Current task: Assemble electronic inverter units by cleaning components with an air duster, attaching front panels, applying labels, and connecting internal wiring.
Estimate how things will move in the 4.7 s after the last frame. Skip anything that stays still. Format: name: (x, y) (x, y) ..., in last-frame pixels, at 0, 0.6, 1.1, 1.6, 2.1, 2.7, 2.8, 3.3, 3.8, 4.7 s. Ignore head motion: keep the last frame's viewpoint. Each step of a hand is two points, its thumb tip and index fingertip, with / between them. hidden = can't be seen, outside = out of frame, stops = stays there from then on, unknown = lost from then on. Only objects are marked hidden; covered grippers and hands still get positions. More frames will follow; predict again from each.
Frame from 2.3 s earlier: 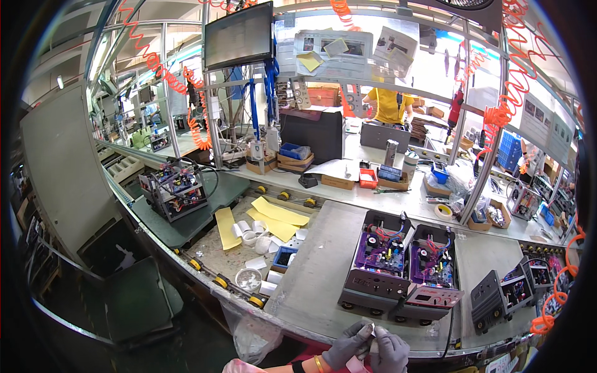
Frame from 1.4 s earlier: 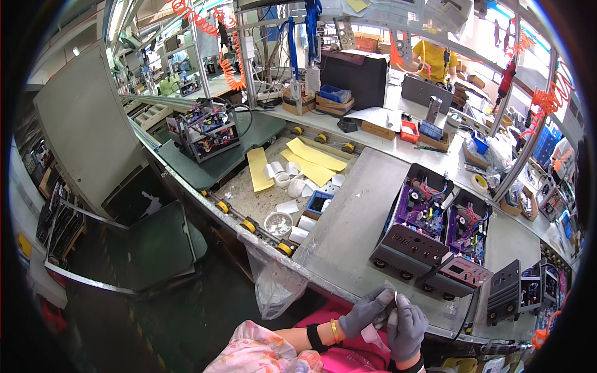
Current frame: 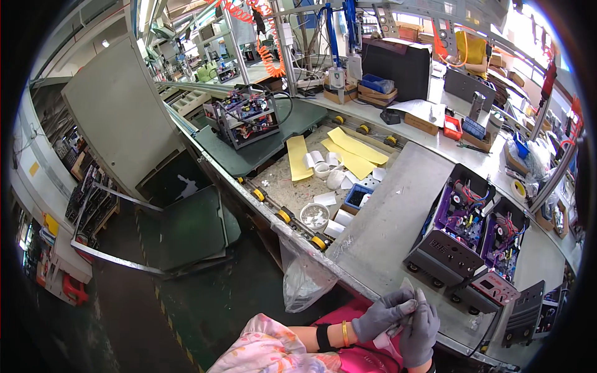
white and red front panel label: (409, 291) (409, 292) (408, 301) (447, 299) (429, 287) (449, 257) stops
white label backing paper: hidden hidden hidden (353, 300) (375, 320) (407, 275) stops
left hand: (411, 302)/(416, 307) (408, 306)/(416, 306) (404, 314)/(407, 315) (342, 277)/(344, 271) (393, 290)/(392, 291) (417, 248)/(416, 249) (418, 248)/(417, 248) stops
right hand: (412, 322)/(419, 291) (411, 320)/(420, 291) (415, 319)/(415, 304) (478, 312)/(476, 304) (422, 318)/(439, 298) (462, 279)/(455, 277) stops

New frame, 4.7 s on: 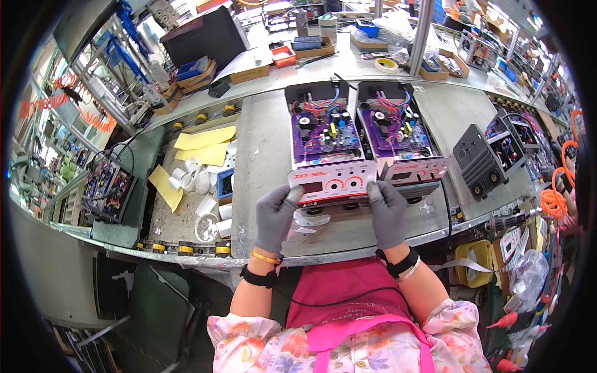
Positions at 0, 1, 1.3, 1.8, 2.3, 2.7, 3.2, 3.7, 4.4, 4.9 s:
white label backing paper: (309, 220) hidden hidden hidden hidden (246, 294) (246, 289) stops
green conveyor pallet: (129, 191) (124, 201) (122, 200) (104, 196) stops
left hand: (299, 190)/(300, 191) (146, 238)/(139, 234) (157, 240)/(146, 235) (144, 240)/(134, 245) (165, 238)/(163, 241) (218, 264)/(227, 268) (220, 272)/(223, 266) (209, 271)/(206, 266) (224, 278)/(221, 272) (224, 266)/(219, 265)
right hand: (371, 185)/(367, 187) (314, 251)/(320, 246) (275, 262)/(275, 257) (272, 264)/(272, 256) (285, 270)/(286, 264) (413, 263)/(411, 259) (531, 272)/(531, 268) (520, 268)/(524, 264) (520, 254)/(524, 249) (522, 251)/(526, 245)

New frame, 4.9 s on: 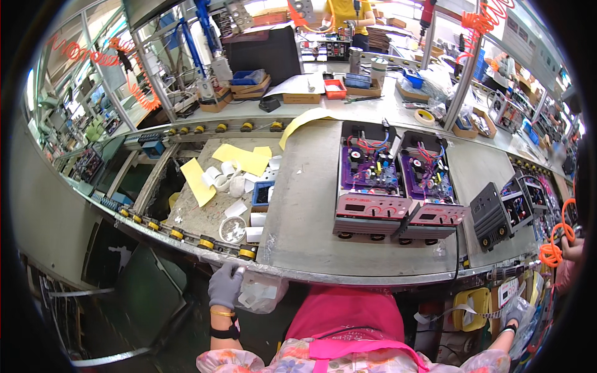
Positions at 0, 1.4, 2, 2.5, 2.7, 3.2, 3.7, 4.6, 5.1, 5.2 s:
red and black knob: hidden hidden hidden (439, 258) (456, 231) (450, 226) (447, 223) (452, 224) stops
red and black knob: hidden hidden hidden hidden hidden hidden hidden (395, 283) (445, 227) (441, 225)
left hand: (243, 268)/(237, 266) (364, 286)/(369, 282) (369, 270)/(383, 278) (379, 283)/(387, 279) (375, 278)/(385, 280) (376, 279)/(385, 284) (387, 283)/(396, 284) (383, 270)/(394, 272) (373, 278)/(384, 282) (371, 279)/(382, 282)

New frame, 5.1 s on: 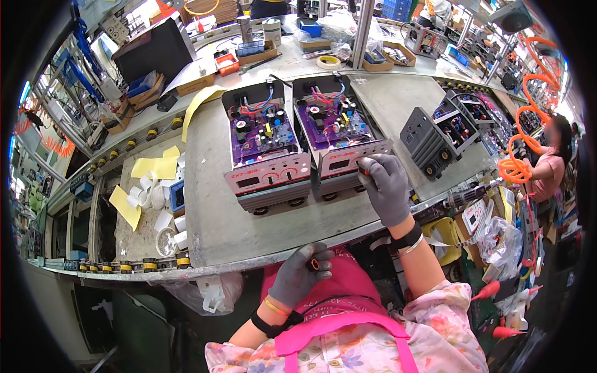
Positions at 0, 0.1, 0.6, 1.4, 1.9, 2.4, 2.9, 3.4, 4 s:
red and black knob: (314, 265) (312, 265) (314, 264) (303, 261) (314, 235) (296, 181) (292, 182) stops
left hand: (306, 248)/(322, 247) (305, 249)/(320, 247) (310, 248)/(323, 246) (282, 238)/(314, 236) (272, 239)/(303, 238) (276, 256)/(294, 251) (279, 255)/(297, 251) (283, 256)/(299, 253) (263, 243)/(277, 238)
right hand: (363, 174)/(365, 161) (360, 173)/(361, 160) (362, 174)/(357, 163) (307, 271)/(294, 249) (309, 241)/(303, 227) (296, 182)/(294, 168) (295, 183)/(294, 170) (291, 179)/(292, 170) (491, 226)/(495, 223)

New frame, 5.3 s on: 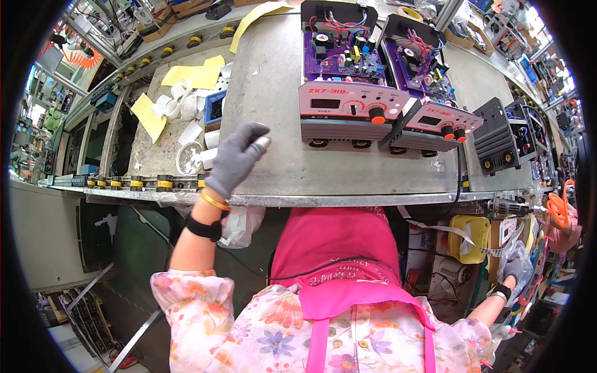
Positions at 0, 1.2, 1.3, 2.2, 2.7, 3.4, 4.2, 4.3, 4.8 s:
red and black knob: hidden (392, 144) (380, 137) (353, 116) stops
long yellow backing sheet: (254, 17) (254, 17) (254, 17) (254, 17) (254, 17) (257, 18) (146, 77) (136, 106) (144, 125)
left hand: (265, 140)/(266, 130) (325, 179)/(316, 156) (321, 174)/(309, 151) (319, 149)/(306, 123) (296, 132)/(289, 110) (235, 51)/(232, 41) (154, 84)/(159, 90) (141, 110)/(147, 115) (127, 147)/(132, 143)
right hand: (508, 258)/(514, 254) (387, 150)/(392, 131) (380, 144)/(385, 125) (353, 121)/(358, 109) (362, 121)/(371, 82) (491, 143)/(494, 138) (451, 147)/(452, 144) (452, 146)/(453, 143) (451, 159)/(454, 156)

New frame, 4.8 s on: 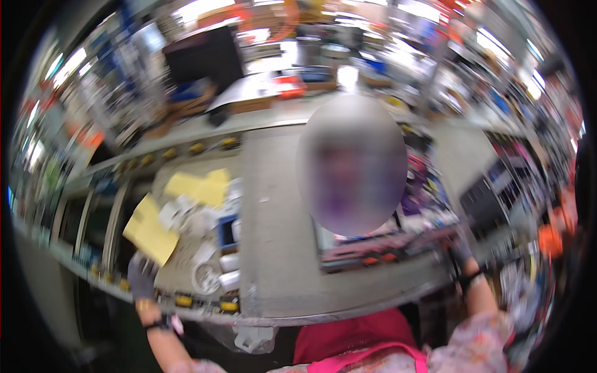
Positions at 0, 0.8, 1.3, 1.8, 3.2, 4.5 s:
open inverter unit with purple board: (359, 233) (359, 233) (359, 233) (359, 233) (346, 195) (133, 244)
open inverter unit with purple board: (429, 200) (429, 200) (429, 200) (429, 200) (411, 200) (192, 243)
black power cable: hidden (441, 272) (440, 265) (419, 252) (407, 273) (407, 273)
black power cable: hidden (430, 167) (430, 167) (430, 167) (430, 167) (304, 169)
grey conveyor pallet: (340, 228) (340, 228) (340, 228) (340, 228) (346, 227) (189, 278)
left hand: (138, 255)/(142, 250) (404, 332)/(400, 319) (396, 252)/(411, 236) (397, 214)/(409, 194) (391, 244)/(387, 237) (325, 325)/(307, 289)
right hand: (446, 238)/(448, 233) (440, 265)/(434, 270) (434, 260)/(433, 253) (434, 247)/(466, 212) (423, 248)/(423, 245) (339, 213)/(332, 212)

